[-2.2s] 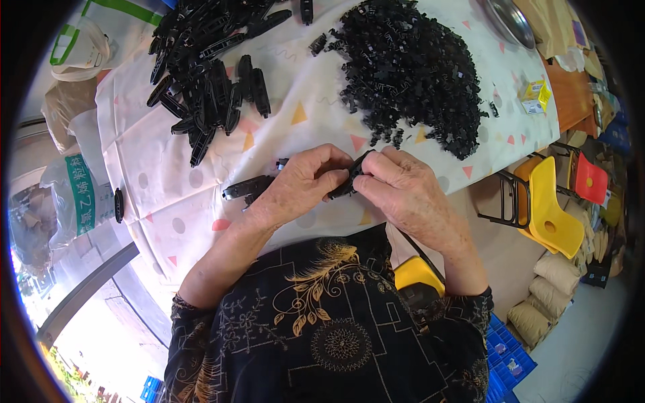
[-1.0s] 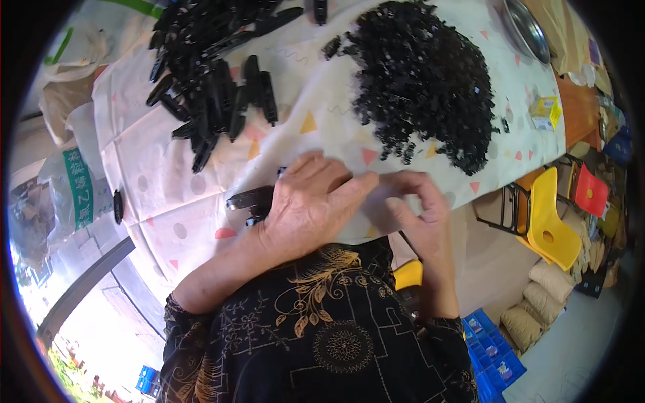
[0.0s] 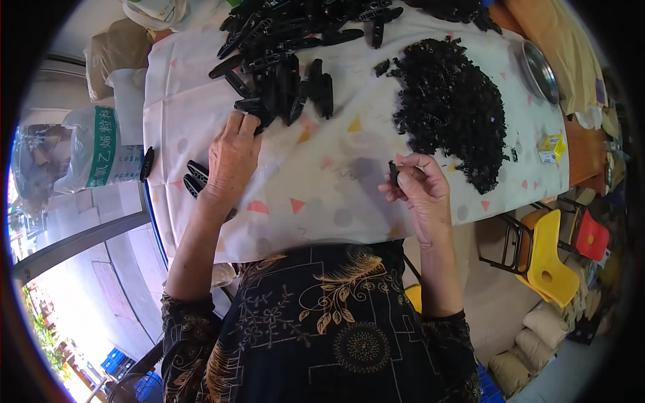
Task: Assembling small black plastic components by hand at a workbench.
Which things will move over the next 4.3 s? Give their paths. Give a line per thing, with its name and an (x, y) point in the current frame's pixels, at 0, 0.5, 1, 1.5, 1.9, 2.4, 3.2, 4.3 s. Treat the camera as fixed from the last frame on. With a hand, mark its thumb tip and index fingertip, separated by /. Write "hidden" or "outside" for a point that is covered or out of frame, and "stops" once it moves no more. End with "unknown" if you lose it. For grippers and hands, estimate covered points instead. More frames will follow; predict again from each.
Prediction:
black oval plastic housing: (254, 117) (325, 169) (346, 174) (346, 167) (347, 163) (345, 166) hidden (236, 167)
small black plastic clip: (394, 173) (376, 175) (360, 175) hidden hidden hidden hidden hidden
left hand: (257, 137)/(256, 124) (315, 179)/(315, 160) (341, 189)/(342, 165) (339, 186)/(341, 162) (343, 186)/(342, 160) (346, 194)/(340, 149) (262, 135)/(264, 117) (346, 170)/(345, 145)
right hand: (402, 173)/(402, 161) (380, 184)/(381, 173) (364, 184)/(365, 178) (362, 176)/(360, 177) (361, 171)/(359, 174) (338, 179)/(340, 157) (412, 139)/(422, 131) (366, 166)/(368, 165)

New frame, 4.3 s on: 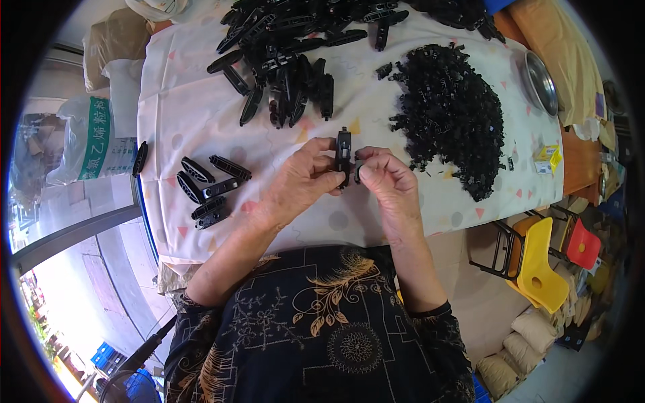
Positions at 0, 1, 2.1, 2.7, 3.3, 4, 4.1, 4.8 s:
black oval plastic housing: (343, 156) (348, 143) (344, 169) (316, 198) (243, 182) stops
black oval plastic housing: hidden hidden hidden hidden hidden (304, 146) (345, 165) (343, 165)
small black plastic clip: hidden hidden hidden hidden (425, 169) (423, 177) (404, 172) (392, 163)
left hand: (342, 173)/(342, 147) (353, 175)/(344, 148) (346, 199)/(344, 143) (314, 216)/(324, 182) (275, 119)/(265, 103) (299, 155)/(296, 148) (339, 171)/(340, 166) (334, 171)/(339, 156)
right hand: (363, 170)/(365, 169) (363, 157)/(361, 160) (341, 187)/(341, 165) (368, 198)/(369, 182) (425, 176)/(430, 161) (428, 176)/(430, 170) (423, 177)/(424, 171) (391, 172)/(397, 160)

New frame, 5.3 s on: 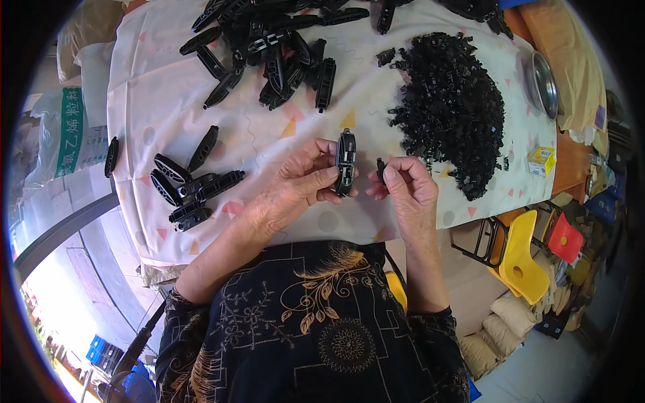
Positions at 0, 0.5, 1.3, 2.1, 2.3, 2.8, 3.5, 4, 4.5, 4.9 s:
black oval plastic housing: (345, 162) (351, 174) (341, 186) (356, 192) (349, 198) hidden hidden hidden hidden hidden
black oval plastic housing: (223, 89) (223, 89) (223, 89) (223, 89) (223, 89) (223, 89) (236, 89) (292, 147) (364, 211) (357, 234)
small black plastic clip: hidden hidden hidden hidden hidden hidden (418, 155) (413, 173) (392, 205) hidden
left hand: (335, 169)/(343, 152) (341, 174)/(351, 162) (348, 199)/(353, 173) (347, 216)/(360, 169) (342, 216)/(358, 177) (208, 157)/(200, 134) (226, 103)/(222, 84) (285, 144)/(290, 124) (354, 195)/(370, 178) (354, 209)/(372, 196)
right hand: (387, 169)/(385, 167) (371, 191)/(372, 184) (365, 187)/(365, 176) (350, 206)/(351, 184) (354, 206)/(353, 187) (425, 157)/(436, 155) (414, 157)/(422, 149) (425, 184)/(426, 181) (407, 210)/(409, 212) (375, 216)/(374, 216)

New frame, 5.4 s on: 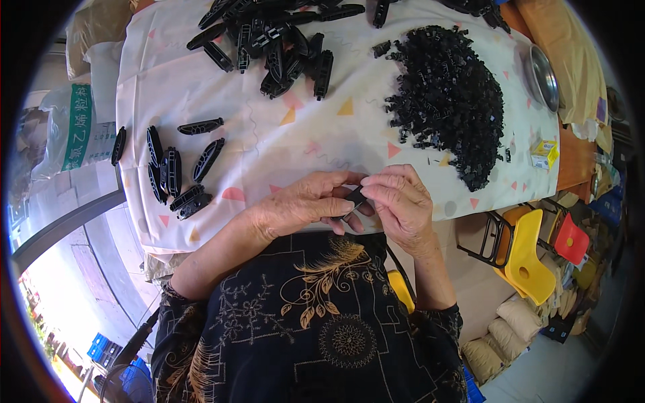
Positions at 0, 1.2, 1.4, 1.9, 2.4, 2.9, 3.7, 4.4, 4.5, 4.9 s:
black oval plastic housing: (354, 199) (289, 172) (278, 167) stops
black oval plastic housing: (322, 75) (322, 75) (322, 75) (352, 85) (367, 144) (367, 145) (352, 162) (264, 213) stops
small black plastic clip: hidden hidden (428, 147) (434, 164) (394, 155) hidden hidden hidden hidden hidden
left hand: (355, 205)/(370, 184) (279, 205)/(298, 175) (290, 136)/(313, 119) (338, 90)/(359, 76) (365, 137)/(376, 123) (363, 146)/(376, 124) (352, 177)/(366, 126) (276, 92)/(260, 77) (285, 80)/(269, 62) (272, 60)/(291, 45)
right hand: (372, 197)/(367, 190) (433, 160)/(435, 144) (430, 155)/(435, 144) (444, 167)/(442, 160) (397, 163)/(398, 158) (379, 156)/(380, 155) (350, 170)/(356, 152) (436, 147)/(442, 143) (437, 147)/(443, 142) (426, 153)/(431, 146)

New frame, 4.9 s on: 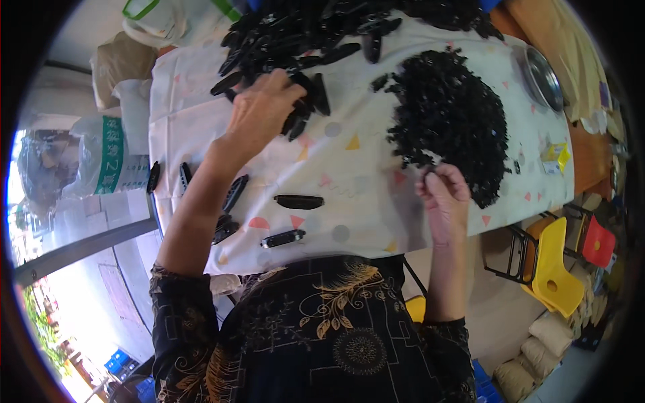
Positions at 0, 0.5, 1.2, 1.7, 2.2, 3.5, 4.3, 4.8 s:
black oval plastic housing: hidden (369, 168) (374, 176) (369, 175) hidden hidden (326, 175) (326, 175)
black oval plastic housing: hidden hidden hidden hidden hidden (382, 164) (376, 194) (381, 180)
small black plastic clip: (427, 173) (384, 184) hidden hidden hidden hidden hidden hidden
left hand: (288, 104)/(302, 89) (368, 178)/(370, 164) (369, 201)/(372, 164) (366, 202)/(371, 154) (336, 198)/(370, 181) (375, 172)/(381, 154) (370, 195)/(382, 184) (373, 205)/(380, 167)
right hand: (431, 177)/(435, 170) (388, 190)/(393, 187) (379, 187)/(383, 180) (365, 190)/(369, 170) (432, 182)/(432, 164) (408, 187)/(409, 181) (393, 205)/(392, 197) (378, 196)/(383, 169)

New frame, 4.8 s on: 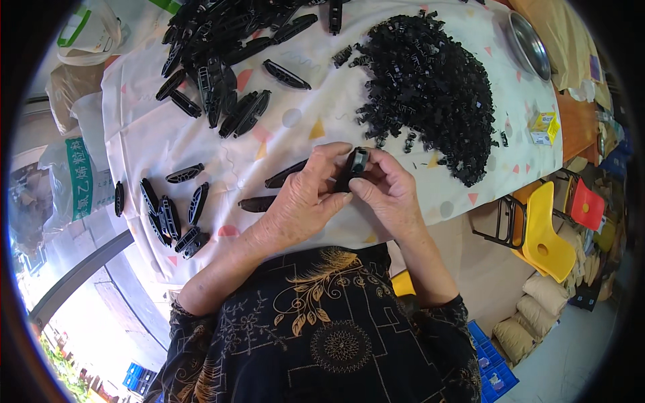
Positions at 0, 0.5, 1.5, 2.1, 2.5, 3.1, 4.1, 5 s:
black oval plastic housing: (352, 169) (355, 197) hidden hidden (340, 164) stops
black oval plastic housing: (287, 75) (287, 75) (371, 159) (382, 184) (376, 181) (360, 181) (340, 175) (331, 183)
small black plastic clip: hidden hidden (407, 167) (395, 182) hidden hidden hidden hidden
left hand: (346, 197)/(349, 154) (352, 216)/(370, 185) (372, 162)/(374, 142) (381, 203)/(385, 162) (364, 204)/(373, 155) (359, 203)/(362, 160) (326, 193)/(338, 171) (247, 128)/(250, 119)
right hand: (350, 187)/(353, 155) (379, 188)/(385, 171) (417, 178)/(418, 164) (396, 189)/(399, 182) (392, 199)/(394, 197) (381, 196)/(376, 185) (383, 164)/(395, 150) (419, 164)/(421, 150)

